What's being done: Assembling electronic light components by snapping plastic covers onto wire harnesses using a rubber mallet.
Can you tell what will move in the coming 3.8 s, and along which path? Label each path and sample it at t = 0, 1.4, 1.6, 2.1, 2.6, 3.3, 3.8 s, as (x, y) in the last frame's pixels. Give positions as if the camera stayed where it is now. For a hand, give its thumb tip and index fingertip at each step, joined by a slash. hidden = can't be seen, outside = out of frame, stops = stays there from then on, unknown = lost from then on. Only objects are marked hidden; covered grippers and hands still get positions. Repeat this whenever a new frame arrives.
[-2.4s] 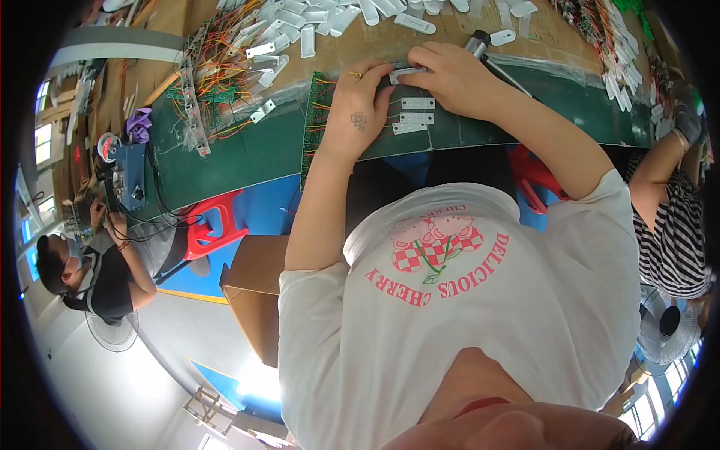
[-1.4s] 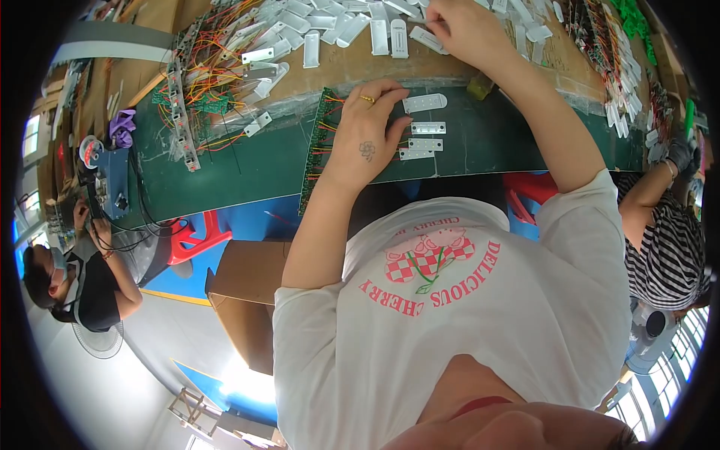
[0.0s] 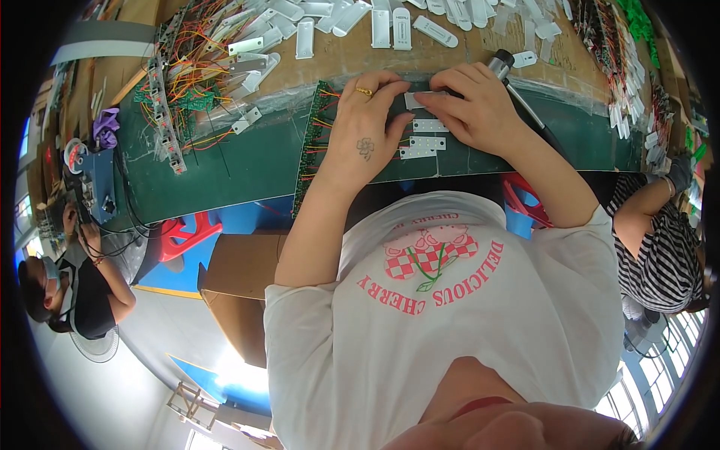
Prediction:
rubber mallet with yellow head: (515, 92) (521, 87) (524, 90) (533, 97) stops
white plastic light cover: (423, 100) (430, 114) (431, 116) (435, 86) stops
right hand: (435, 113)/(420, 99) (526, 100)/(529, 88) (464, 49)/(456, 34) (433, 75)/(430, 61) (434, 120)/(427, 108) (438, 122)/(426, 114) (406, 44)/(405, 32)

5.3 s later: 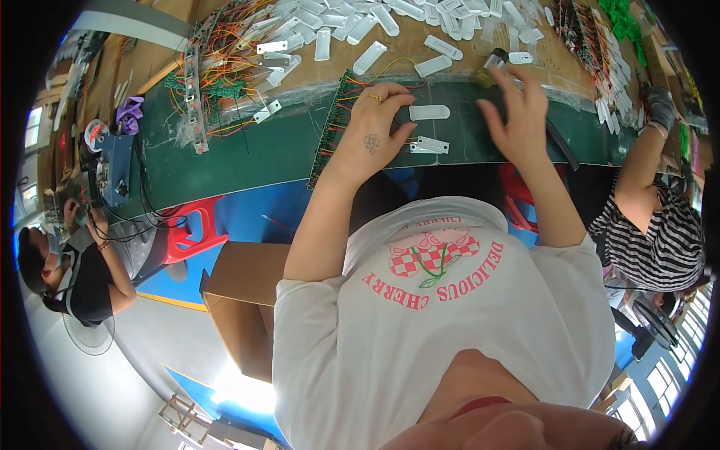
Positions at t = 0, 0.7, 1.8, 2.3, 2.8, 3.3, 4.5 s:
rubber mallet with yellow head: (515, 85) (457, 108) (603, 153) stops
green circuit board strip with wires: (332, 127) (332, 127) (327, 116) (329, 124) (332, 100) (327, 117) (355, 103)
white plastic light cover: (429, 112) (432, 114) (465, 87) stops
white plastic light cover: hidden hidden (428, 42) (443, 89) (422, 96) (422, 111) (426, 106)
left hand: (409, 128)/(412, 101) (410, 125)/(410, 97) (385, 128)/(388, 118) (385, 121)/(384, 117) (391, 128)/(393, 119) (393, 109)/(392, 102) (400, 116)/(405, 98)
right hand: (480, 104)/(476, 87) (463, 120)/(461, 105) (442, 57)/(438, 50) (452, 95)/(455, 89) (430, 108)/(433, 102) (437, 122)/(424, 106) (439, 121)/(428, 110)

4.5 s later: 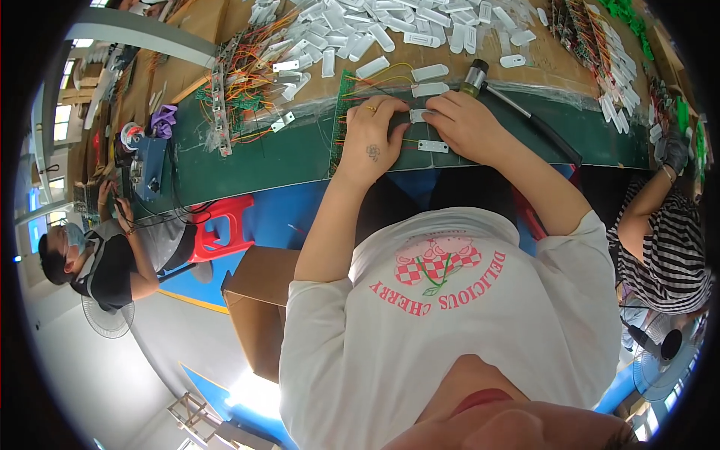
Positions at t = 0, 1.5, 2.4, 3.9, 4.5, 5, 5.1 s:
rubber mallet with yellow head: (506, 99) (506, 99) (506, 99) (472, 113) (474, 117) (469, 117) (473, 121)
left hand: (402, 127)/(405, 110) (413, 131)/(413, 110) (413, 129)/(412, 106) (416, 134)/(415, 109) stops
right hand: (440, 131)/(427, 120) (460, 38)/(461, 29) (451, 121)/(443, 113) (475, 129)/(476, 117) (484, 133)/(485, 121) (480, 130)/(483, 119) (487, 134)/(490, 123)

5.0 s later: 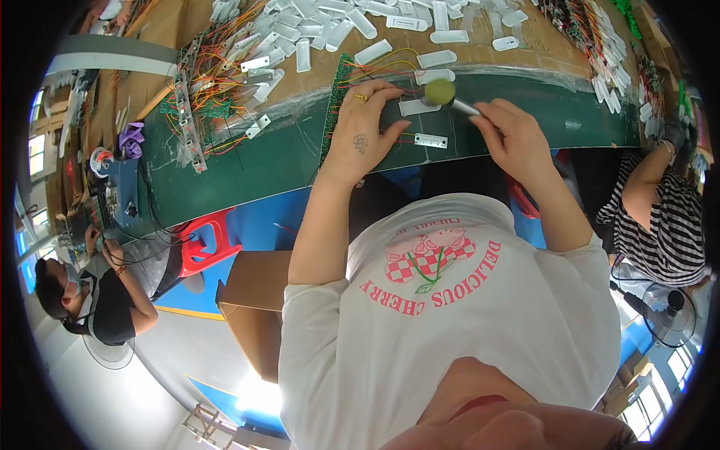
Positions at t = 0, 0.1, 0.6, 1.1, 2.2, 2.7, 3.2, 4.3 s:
rubber mallet with yellow head: (464, 106) (468, 109) (512, 84) (524, 95) stops
green circuit board strip with wires: (334, 109) (334, 109) (334, 109) (327, 73) (330, 100) (339, 101) stops
white plastic light cover: (419, 107) (418, 106) (423, 106) (414, 76) (429, 79) stops
white plastic light cover: (449, 37) (449, 37) (449, 37) (451, 33) (428, 124) (428, 115) (429, 120) (433, 120)
left hand: (402, 125)/(399, 95) (403, 125)/(399, 95) (403, 124)/(403, 101) (383, 83)/(385, 60) (396, 122)/(394, 117) (394, 123)/(394, 110) (406, 130)/(407, 112) (413, 134)/(413, 112)
right hand: (474, 117)/(476, 105) (481, 120)/(483, 109) (515, 84)/(515, 72) (449, 38)/(446, 21) (432, 131)/(427, 124) (432, 124)/(426, 117) (432, 130)/(429, 122) (472, 23)/(468, 19)

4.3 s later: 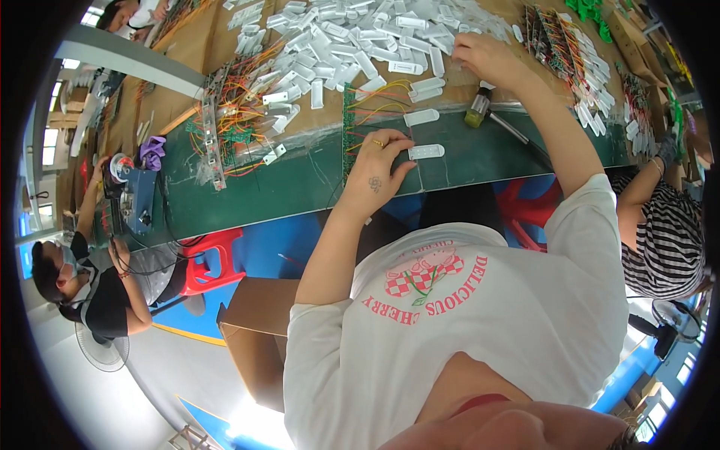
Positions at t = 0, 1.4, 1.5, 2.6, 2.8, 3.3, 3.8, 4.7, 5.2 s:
rubber mallet with yellow head: (506, 126) (479, 144) (468, 149) (494, 127) stops
green circuit board strip with wires: (349, 132) (349, 132) (349, 132) (350, 112) (346, 120) (351, 109) (345, 122) stops
white plastic light cover: (426, 152) hidden hidden (422, 127) stops
white plastic light cover: hidden hidden hidden hidden (425, 43) (407, 148) (415, 167) stops
right hand: (463, 63)/(460, 59) (485, 153)/(485, 145) (480, 159)/(479, 150) (437, 55)/(430, 47) (427, 52)/(427, 45) (416, 168)/(411, 153) (423, 171)/(419, 158) (428, 173)/(413, 165) (435, 174)/(414, 166)

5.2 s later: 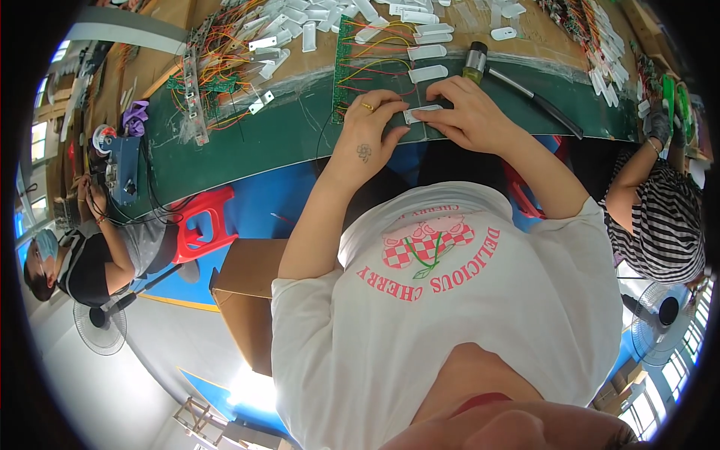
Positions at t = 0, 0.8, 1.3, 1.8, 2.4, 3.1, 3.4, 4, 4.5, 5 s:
rubber mallet with yellow head: (509, 82) (509, 82) (509, 82) (509, 82) (509, 82) (486, 114) (501, 104) (506, 79) stops
green circuit board strip with wires: (342, 69) (342, 69) (342, 69) (342, 69) (342, 69) (342, 69) (342, 69) (348, 57) outside hidden
white plastic light cover: (423, 114) (421, 119) (425, 115) (422, 115) (424, 116) (423, 114) (429, 112) (430, 74) hidden hidden
circuit board strip with orange wires: (192, 96) (192, 96) (192, 96) (192, 96) (192, 96) (192, 96) (192, 96) (192, 96) (193, 63) (111, 42)
left hand: (403, 130)/(406, 107) (397, 136)/(400, 113) (405, 132)/(407, 106) (405, 133)/(408, 107) (404, 133)/(406, 106) (406, 132)/(405, 104) (407, 130)/(408, 104) (375, 131)/(385, 120) (194, 94)/(179, 89) (129, 63)/(118, 54)
right hand: (439, 124)/(417, 114) (453, 26)/(459, 20) (452, 99)/(440, 86) (433, 125)/(422, 112) (476, 97)/(470, 76) (488, 125)/(486, 110) (504, 116)/(507, 103) (337, 100)/(342, 76) (556, 20)/(551, 2) outside

